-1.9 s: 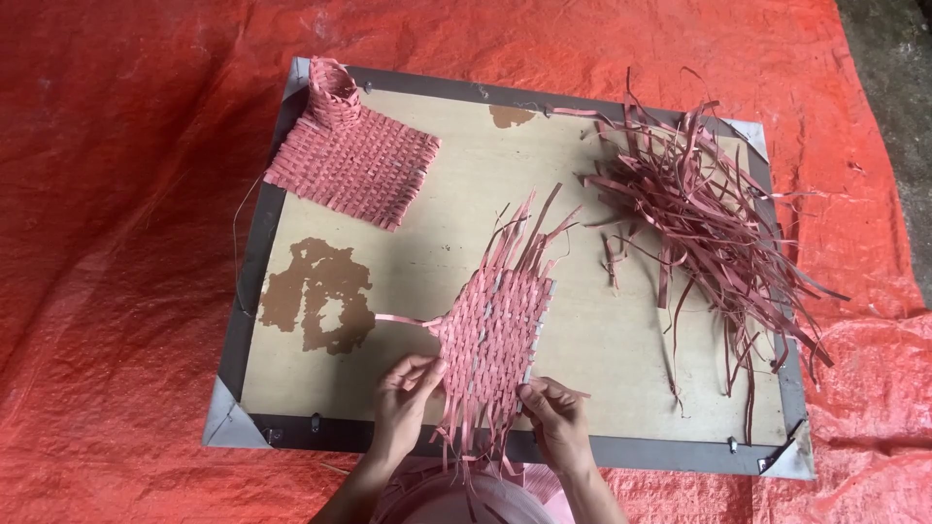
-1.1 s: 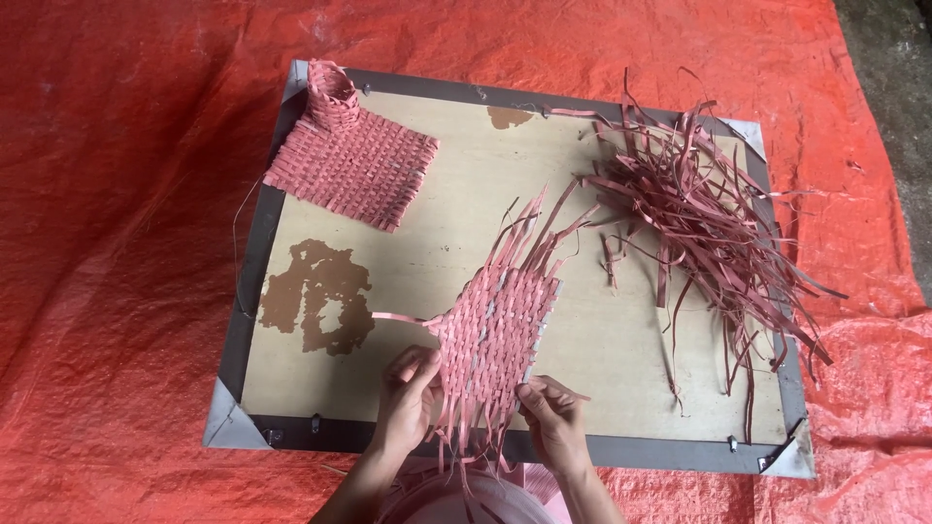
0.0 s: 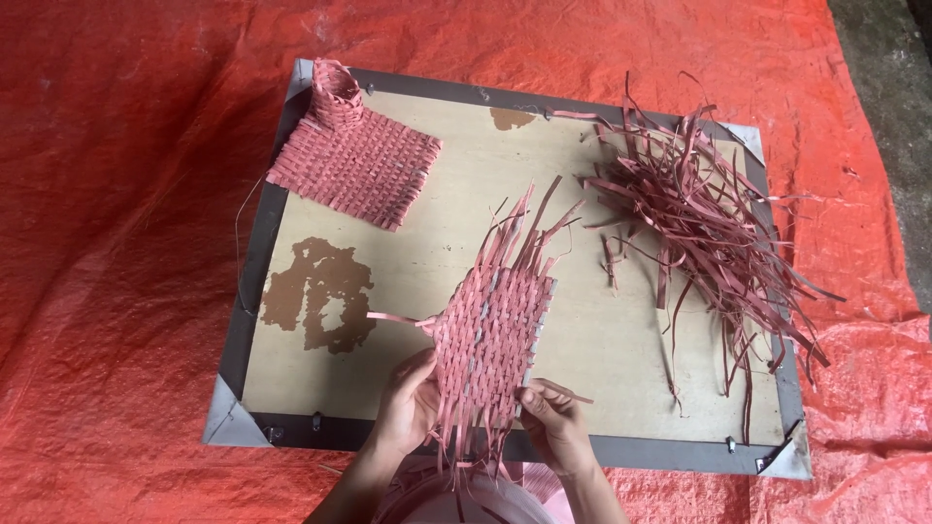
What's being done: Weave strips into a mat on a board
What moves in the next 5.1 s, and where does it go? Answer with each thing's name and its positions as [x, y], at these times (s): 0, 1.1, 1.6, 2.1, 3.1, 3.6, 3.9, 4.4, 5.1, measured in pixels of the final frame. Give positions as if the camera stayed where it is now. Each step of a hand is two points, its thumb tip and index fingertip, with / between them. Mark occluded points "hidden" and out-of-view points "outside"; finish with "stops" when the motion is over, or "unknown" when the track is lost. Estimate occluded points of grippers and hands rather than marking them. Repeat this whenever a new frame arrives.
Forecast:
partly woven pink mat with loose ends: [488, 338] [498, 346] [490, 327] [492, 332] [496, 334] [489, 332] [484, 331] [474, 339] [470, 346]
short pink weaving strip: [565, 392] [551, 381] [559, 378] [557, 396] [562, 392] [561, 388] [557, 391] [554, 392] [540, 400]
left hand: [433, 362]/[441, 356] [450, 393]/[462, 394] [486, 379]/[459, 405] [484, 384]/[469, 390] [489, 387]/[475, 397] [496, 398]/[502, 390] [499, 397]/[502, 382] [469, 402]/[507, 408] [486, 411]/[491, 430]
right hand: [525, 398]/[525, 388] [527, 387]/[517, 393] [522, 375]/[515, 389] [522, 391]/[518, 403] [518, 389]/[525, 398] [513, 385]/[527, 397] [509, 384]/[520, 401] [503, 392]/[526, 408] [497, 398]/[501, 416]

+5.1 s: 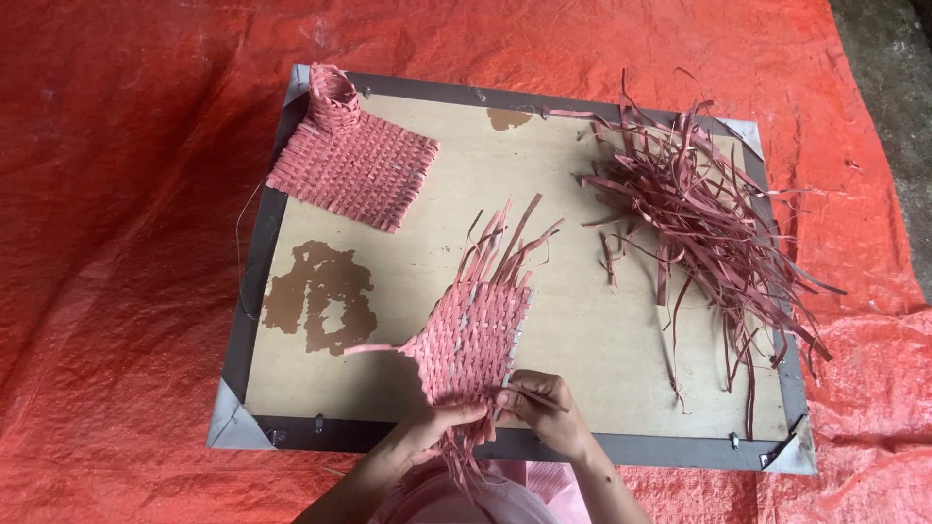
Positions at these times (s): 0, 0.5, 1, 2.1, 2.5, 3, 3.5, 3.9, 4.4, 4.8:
partly woven pink mat with loose ends: [469, 345] [470, 346] [412, 316] [494, 319] [500, 320] [497, 325] [494, 327] [493, 331] [505, 326] [505, 326]
short pink weaving strip: [539, 397] [537, 402] [553, 372] [571, 363] [569, 348] [562, 355] [571, 359] [578, 362] [586, 365] [556, 358]
left hand: [486, 410]/[492, 429] [488, 405]/[495, 416] [442, 379]/[444, 383] [479, 394]/[482, 365] [460, 351]/[451, 319] [469, 358]/[457, 310] [445, 323]/[454, 308] [428, 316]/[443, 313] [624, 451]/[637, 418] [500, 318]/[508, 312]
right hand: [496, 396]/[501, 415] [497, 394]/[517, 417] [549, 378]/[536, 381] [530, 358]/[531, 379] [554, 363]/[566, 374] [546, 370]/[533, 371] [506, 371]/[511, 318] [511, 376]/[512, 323] [438, 301]/[447, 286] [557, 347]/[554, 344]

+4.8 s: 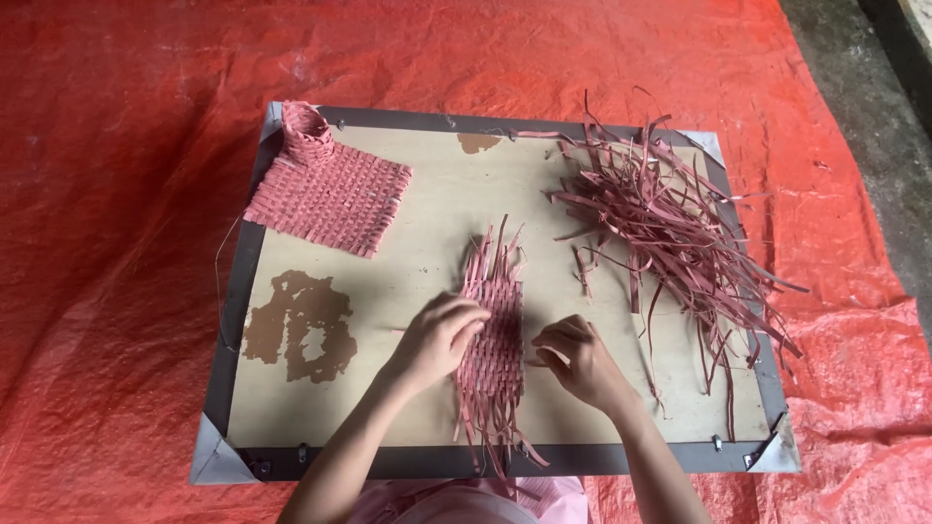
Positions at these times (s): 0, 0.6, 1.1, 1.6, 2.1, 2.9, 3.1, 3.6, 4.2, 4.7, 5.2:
partly woven pink mat with loose ends: [491, 342] [491, 342] [491, 342] [491, 342] [491, 342] [491, 342] [491, 342] [491, 342] [491, 342] [491, 342] [473, 356]
short pink weaving strip: [537, 362] [531, 364] [518, 363] [521, 360] [525, 356] hidden hidden hidden [526, 369] [529, 376] [519, 379]
left hand: [479, 326]/[487, 320] [509, 397]/[509, 368] [505, 412]/[526, 368] [508, 412]/[524, 373] [509, 414]/[519, 379] [510, 402]/[520, 371] [509, 403]/[522, 371] [510, 401]/[521, 373] [508, 407]/[519, 374] [511, 409]/[517, 379] [407, 396]/[401, 365]
right hand: [537, 351]/[534, 348] [539, 370]/[530, 363] [518, 361]/[513, 364] [500, 354]/[508, 360] [527, 360]/[540, 373] [532, 360]/[535, 370] [533, 358]/[541, 365] [528, 363]/[536, 368] [532, 368]/[527, 371] [530, 382]/[542, 386] [515, 386]/[513, 382]

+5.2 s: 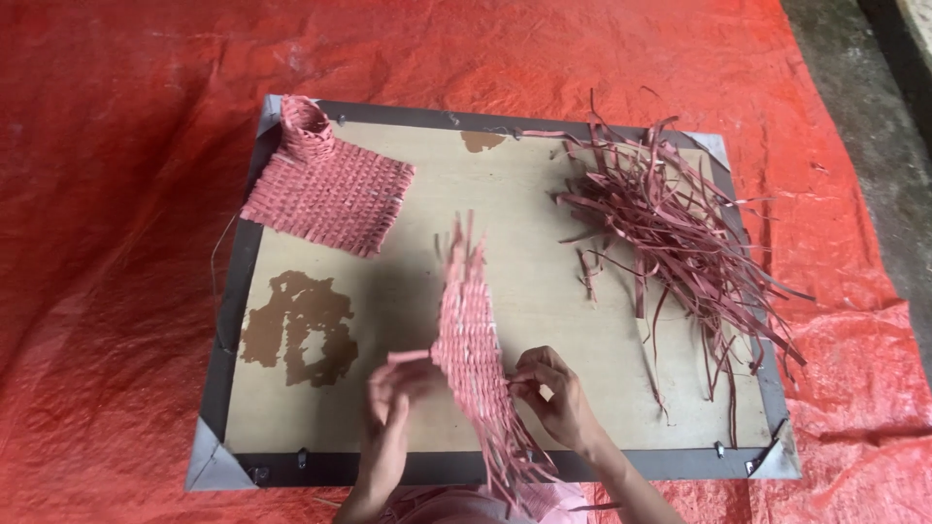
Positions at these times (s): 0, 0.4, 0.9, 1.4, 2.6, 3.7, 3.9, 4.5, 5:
partly woven pink mat with loose ends: [470, 357] [437, 359] [457, 366] [465, 370] [469, 369] [476, 369] [462, 364] [467, 361] [476, 365]
short pink weaving strip: [515, 380] [495, 389] [500, 396] [501, 402] [512, 398] [502, 407] [497, 406] [498, 406] [521, 396]
left hand: [403, 398]/[397, 365] [446, 412]/[454, 402] [465, 408]/[435, 445] [477, 406]/[469, 378] [475, 409]/[448, 440] [480, 407]/[474, 393] [472, 401]/[465, 368] [471, 404]/[433, 440] [479, 410]/[437, 440]
right hand: [512, 388]/[511, 384] [495, 397]/[498, 398] [501, 399]/[515, 407] [504, 406]/[519, 419] [511, 407]/[521, 416] [494, 412]/[511, 415] [502, 416]/[501, 406] [503, 415]/[505, 409] [519, 389]/[515, 399]

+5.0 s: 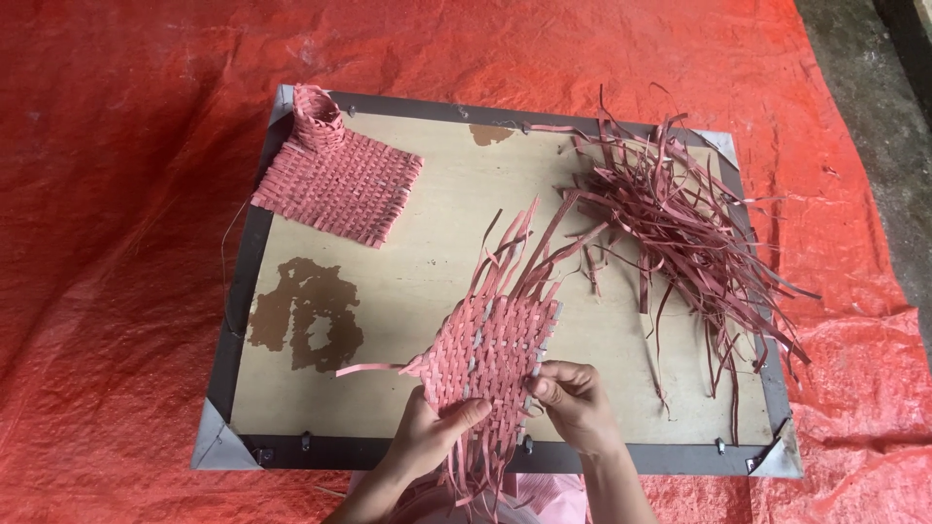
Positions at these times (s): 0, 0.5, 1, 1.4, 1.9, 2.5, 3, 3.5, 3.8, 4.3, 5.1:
partly woven pink mat with loose ends: [488, 361] [491, 357] [490, 332] [499, 331] stops
left hand: [491, 406]/[449, 434] [467, 391]/[435, 404] [456, 339]/[448, 338] [528, 388]/[527, 326] [523, 375]/[516, 329] [523, 371]/[531, 322] [528, 373]/[531, 316] [532, 375]/[532, 313] [534, 380]/[532, 316] stops
right hand: [533, 386]/[528, 396] [536, 375]/[531, 381] [524, 344]/[529, 352] [516, 352]/[512, 343] [528, 342]/[532, 344] [562, 326]/[543, 320] [535, 347]/[534, 343] [537, 343]/[534, 345] [538, 345]/[534, 347] [537, 341]/[533, 349] [547, 350]/[547, 354]

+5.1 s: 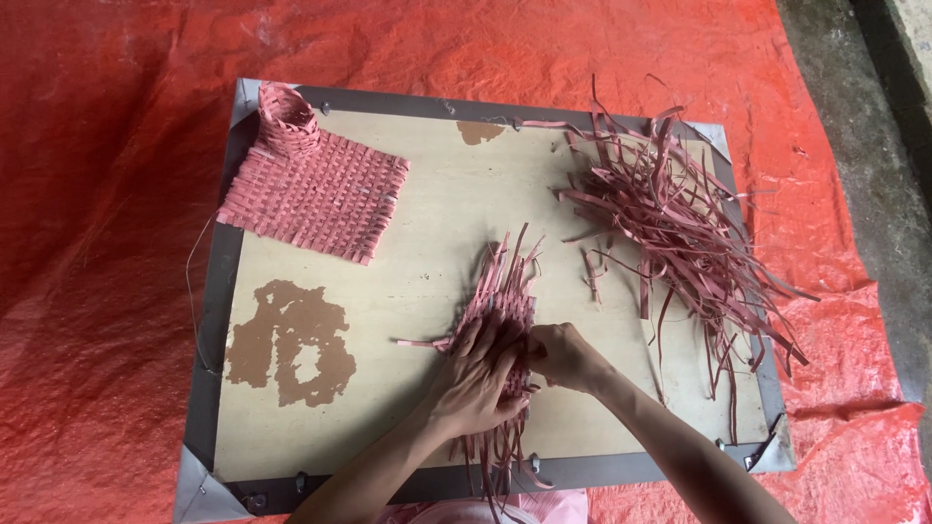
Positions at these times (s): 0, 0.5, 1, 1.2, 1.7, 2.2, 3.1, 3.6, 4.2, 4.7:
partly woven pink mat with loose ends: [491, 348] [491, 348] [492, 346] [497, 356] [495, 380] [495, 391] [513, 387] [514, 392] stops
short pink weaving strip: hidden hidden [537, 366] [545, 372] [543, 390] [543, 404] [570, 391] [568, 391] [573, 416] [576, 414]
left hand: [528, 398]/[523, 333] [530, 393]/[514, 356] [474, 328]/[446, 292] [473, 342]/[455, 309] [487, 370]/[486, 326] [488, 377]/[452, 369] [498, 402]/[500, 333] [499, 407]/[505, 351] [504, 406]/[482, 384] [501, 406]/[507, 367]
right hand: [537, 358]/[538, 363] [544, 366]/[548, 375] [529, 362]/[534, 358] [532, 365]/[541, 360] [545, 387]/[537, 372] [541, 404]/[545, 396] [565, 386]/[562, 374] [555, 385]/[567, 385] [558, 412]/[577, 402] [575, 414]/[567, 397]

